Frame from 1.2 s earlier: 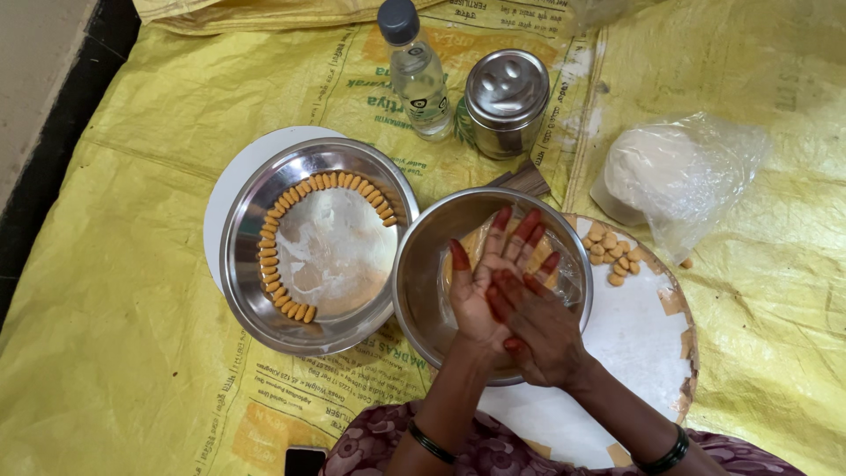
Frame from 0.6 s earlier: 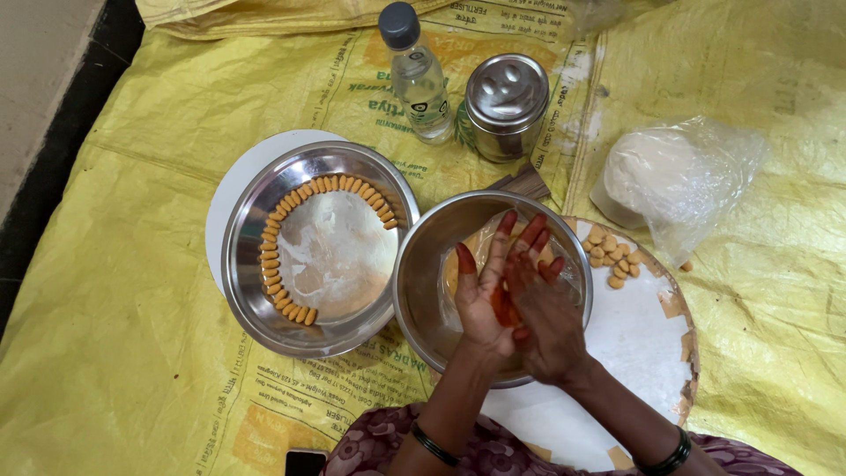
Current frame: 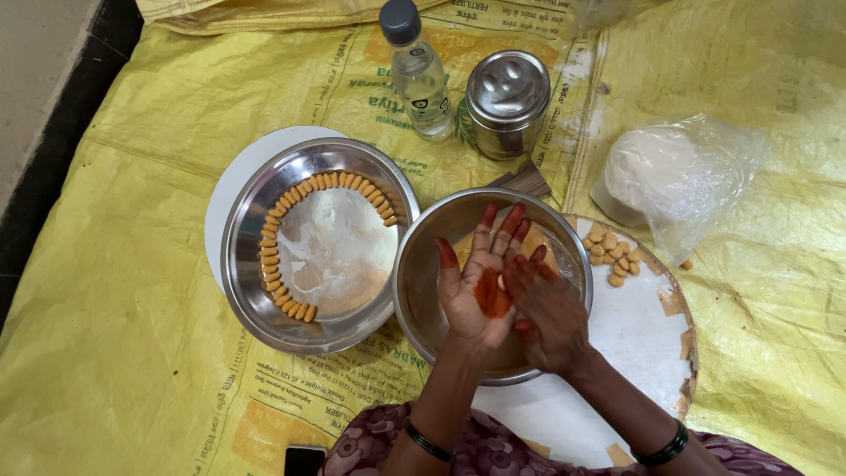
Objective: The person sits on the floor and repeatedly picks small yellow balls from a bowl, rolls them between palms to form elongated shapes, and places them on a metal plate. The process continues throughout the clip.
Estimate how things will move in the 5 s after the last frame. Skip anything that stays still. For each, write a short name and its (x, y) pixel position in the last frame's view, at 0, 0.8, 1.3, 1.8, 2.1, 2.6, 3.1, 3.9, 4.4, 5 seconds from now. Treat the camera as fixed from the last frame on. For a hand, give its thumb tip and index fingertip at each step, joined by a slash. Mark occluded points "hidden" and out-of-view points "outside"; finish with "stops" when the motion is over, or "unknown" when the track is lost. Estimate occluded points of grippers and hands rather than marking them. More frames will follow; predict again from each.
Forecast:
small yellow dough piece: (501, 282) (502, 282) (501, 286) (501, 290) (510, 297) hidden hidden hidden hidden hidden
left hand: (438, 242)/(500, 204) (438, 240)/(501, 202) (440, 241)/(503, 203) (438, 239)/(510, 201) (457, 238)/(512, 203) (521, 248)/(530, 218) (534, 257)/(534, 240) (521, 315)/(517, 245) (523, 314)/(516, 245) (532, 304)/(524, 242)
right hand: (515, 315)/(505, 275) (515, 316)/(510, 274) (504, 326)/(495, 280) (515, 296)/(512, 266) (511, 309)/(519, 290) (623, 247)/(625, 240) (634, 253)/(625, 247) (533, 291)/(521, 265) (536, 280)/(528, 268) (537, 291)/(534, 253)

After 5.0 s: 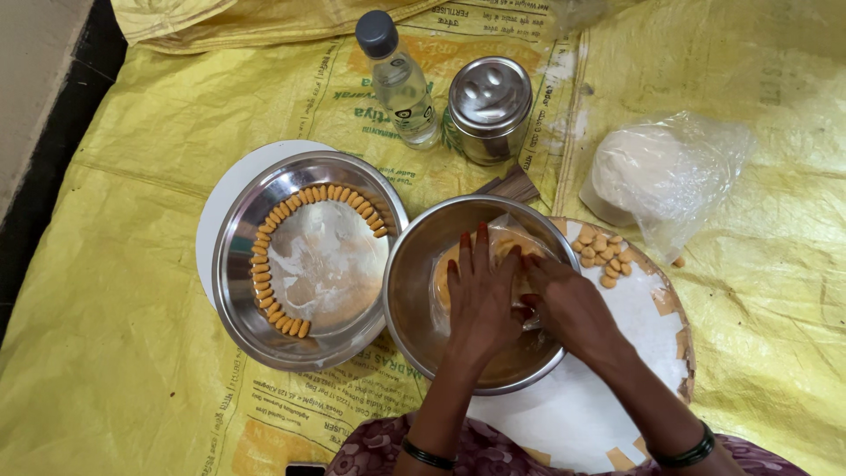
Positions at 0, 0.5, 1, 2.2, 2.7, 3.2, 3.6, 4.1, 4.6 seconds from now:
left hand: (525, 310)/(514, 247) (516, 314)/(512, 246) (519, 314)/(512, 246) (528, 316)/(507, 244) (527, 314)/(506, 244) (530, 313)/(508, 245) (523, 278)/(529, 260) (539, 285)/(539, 274) (535, 286)/(534, 273)
right hand: (530, 296)/(525, 258) (532, 290)/(532, 272) (526, 287)/(529, 275) (526, 284)/(528, 275) (539, 285)/(527, 266) (540, 274)/(533, 264) (556, 279)/(547, 259) (554, 288)/(550, 269) (545, 297)/(542, 271)

